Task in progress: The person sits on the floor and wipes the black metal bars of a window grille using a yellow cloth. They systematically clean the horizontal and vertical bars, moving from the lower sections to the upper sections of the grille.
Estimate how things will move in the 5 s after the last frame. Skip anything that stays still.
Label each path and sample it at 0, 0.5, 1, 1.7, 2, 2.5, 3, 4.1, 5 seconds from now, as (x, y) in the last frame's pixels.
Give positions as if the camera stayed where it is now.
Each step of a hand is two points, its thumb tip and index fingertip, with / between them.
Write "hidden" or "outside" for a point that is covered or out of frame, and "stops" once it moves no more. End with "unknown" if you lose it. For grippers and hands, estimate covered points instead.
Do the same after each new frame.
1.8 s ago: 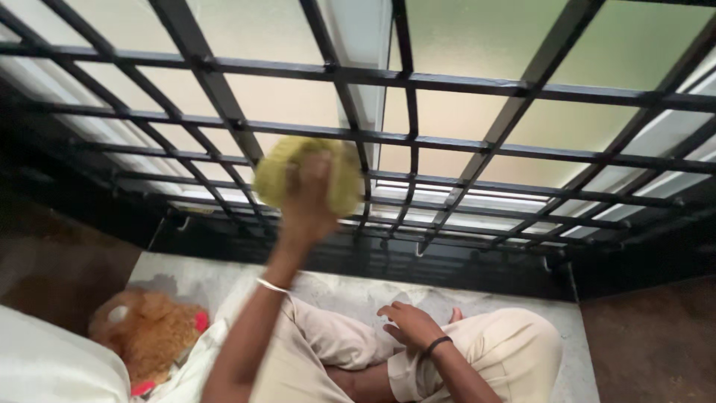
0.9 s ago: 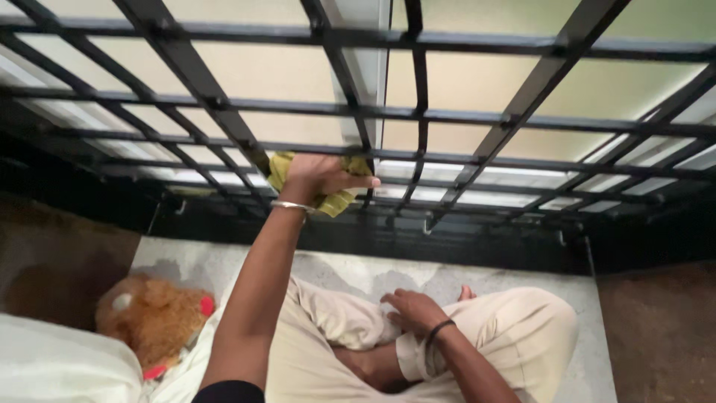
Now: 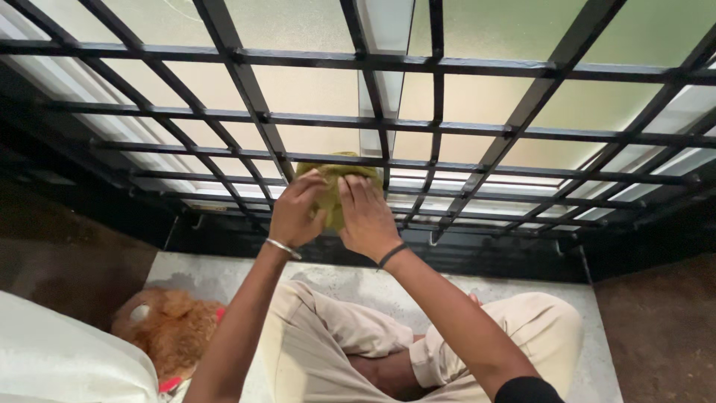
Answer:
yellow cloth: (336, 186) (340, 226) (340, 212) (340, 191) (356, 253) (340, 192) (337, 196) (357, 246) (354, 237)
left hand: (331, 218)/(336, 188) (335, 217)/(332, 183) (340, 189)/(339, 179) (333, 214)/(332, 187) (349, 258)/(348, 234) (344, 230)/(341, 193) (344, 201)/(342, 187) (350, 258)/(350, 234) (342, 216)/(339, 205)
right hand: (345, 221)/(342, 179) (346, 203)/(346, 183) (349, 191)/(350, 175) (355, 221)/(344, 192) (371, 271)/(357, 240) (351, 221)/(347, 196) (349, 200)/(348, 182) (365, 267)/(359, 242) (349, 214)/(348, 206)

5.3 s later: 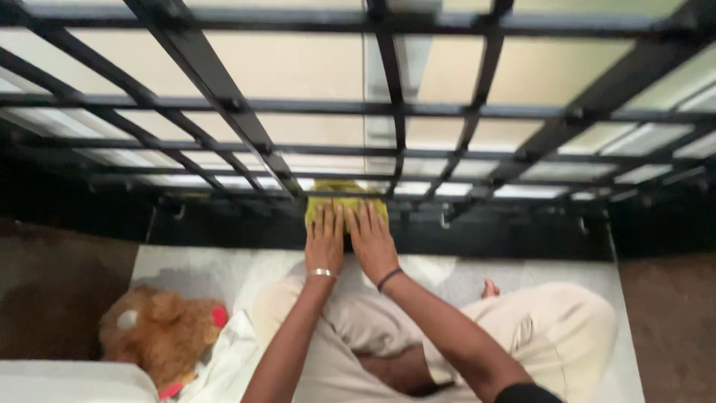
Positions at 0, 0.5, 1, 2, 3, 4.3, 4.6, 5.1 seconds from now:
yellow cloth: (346, 204) (342, 212) (368, 241) (471, 207) (486, 233) (498, 196) (520, 184) (581, 210)
left hand: (339, 224)/(337, 199) (340, 206)/(339, 198) (360, 257)/(359, 235) (471, 203)/(470, 185) (473, 213)/(474, 194) (531, 155)/(523, 141) (526, 150)/(521, 142) (546, 138)/(513, 149)
right hand: (358, 228)/(351, 202) (353, 213)/(349, 198) (378, 271)/(373, 245) (481, 197)/(476, 188) (482, 203)/(482, 196) (474, 202)/(505, 173) (493, 210)/(514, 174) (555, 215)/(574, 211)

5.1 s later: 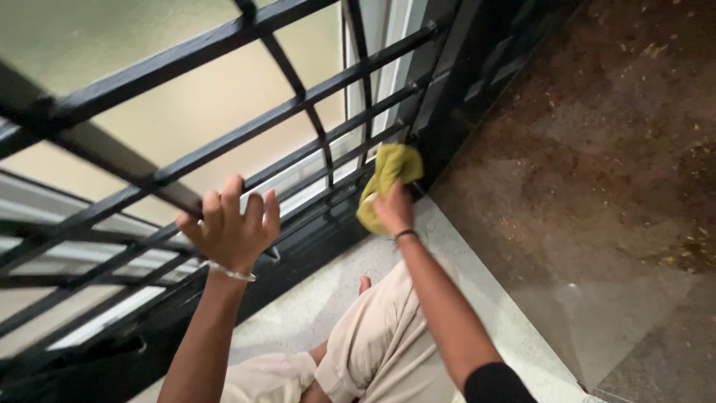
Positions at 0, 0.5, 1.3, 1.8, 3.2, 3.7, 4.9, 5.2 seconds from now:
yellow cloth: (389, 182) (366, 186) (393, 174) (388, 137) (395, 65) outside outside (456, 129)
left hand: (267, 187)/(253, 208) (267, 188)/(250, 208) (256, 189)/(242, 213) (253, 190)/(239, 213) (259, 196)/(244, 213) (266, 195)/(257, 195) (285, 197)/(270, 210) (282, 182)/(265, 204)
right hand: (374, 198)/(388, 185) (357, 196)/(373, 164) (396, 169)/(400, 139) (406, 96)/(396, 94) (407, 26)/(412, 6) outside outside (427, 138)/(430, 117)

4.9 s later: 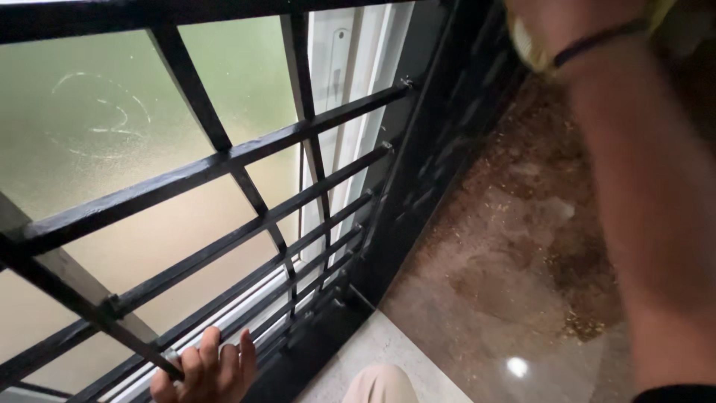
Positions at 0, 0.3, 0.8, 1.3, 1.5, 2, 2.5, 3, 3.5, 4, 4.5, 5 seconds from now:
yellow cloth: (548, 28) (400, 240) (564, 109) (497, 144) (446, 193) (376, 297) (412, 328) (378, 306) (360, 316) (357, 324) (304, 368) (306, 373)
left hand: (239, 342)/(221, 363) (235, 328)/(216, 358) (237, 335)/(218, 369) (218, 337)/(198, 371) (220, 342)/(200, 379) (221, 345)/(226, 337) (235, 351)/(219, 382) (236, 347)/(221, 377) (249, 333)/(240, 343) (215, 351)/(205, 364) (207, 345)/(197, 360) (204, 348)/(196, 365)
right hand: (442, 49)/(445, 21) (376, 251)/(376, 232) (432, 127)/(435, 95) (403, 163)/(406, 153) (394, 202)/(394, 190) (350, 298)/(348, 272) (375, 346)/(361, 315) (339, 321)/(344, 288) (324, 359)/(329, 312) (327, 349)/(318, 319) (271, 399)/(262, 373) (268, 399)/(265, 365)

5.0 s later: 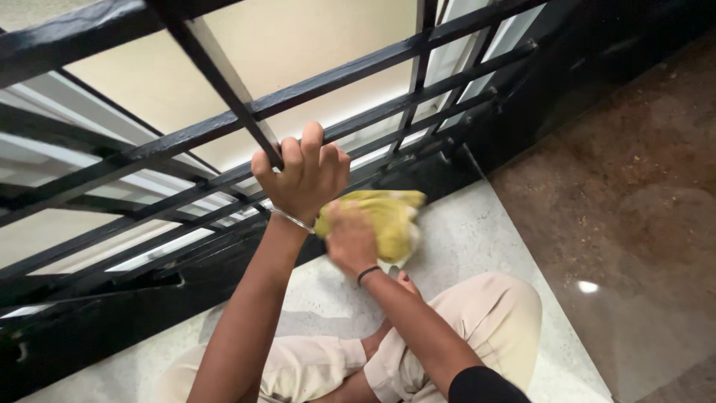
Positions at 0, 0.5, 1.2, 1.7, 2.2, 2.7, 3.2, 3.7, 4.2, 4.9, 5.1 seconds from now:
yellow cloth: (378, 222) (430, 205) (392, 200) (396, 220) (356, 274) (364, 248) (306, 273) (259, 285) (283, 285) (155, 297) (142, 299)
left hand: (331, 145)/(319, 159) (329, 151)/(316, 166) (327, 148)/(316, 161) (348, 190)/(332, 164) (359, 209)/(357, 172) (352, 216)/(356, 197) (229, 345)/(164, 326) (250, 332)/(168, 322) (240, 341)/(165, 319) (166, 379)/(121, 370) (162, 380)/(119, 371)
right hand: (339, 229)/(344, 201) (389, 196)/(401, 185) (372, 190)/(378, 184) (388, 214)/(386, 205) (312, 252)/(315, 244) (320, 238)/(325, 223) (291, 268)/(295, 242) (215, 288)/(214, 273) (264, 293)/(256, 276) (110, 326)/(101, 292) (128, 315)/(102, 306)

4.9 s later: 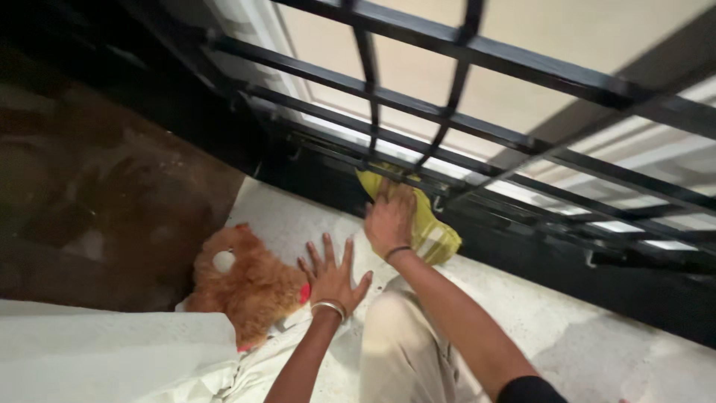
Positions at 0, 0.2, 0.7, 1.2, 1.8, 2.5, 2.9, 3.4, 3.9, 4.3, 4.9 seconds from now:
yellow cloth: (414, 215) (412, 211) (344, 182) (299, 189) (314, 190) (461, 259) (437, 250) (426, 238) (432, 245) (342, 190) (492, 268)
right hand: (371, 206)/(387, 179) (393, 213)/(386, 191) (315, 184)/(316, 163) (267, 200)/(266, 175) (307, 230)/(285, 214) (441, 276)/(438, 245) (416, 270)/(406, 242) (387, 245)/(402, 212) (389, 256)/(399, 222) (312, 201)/(310, 170) (470, 290)/(463, 254)

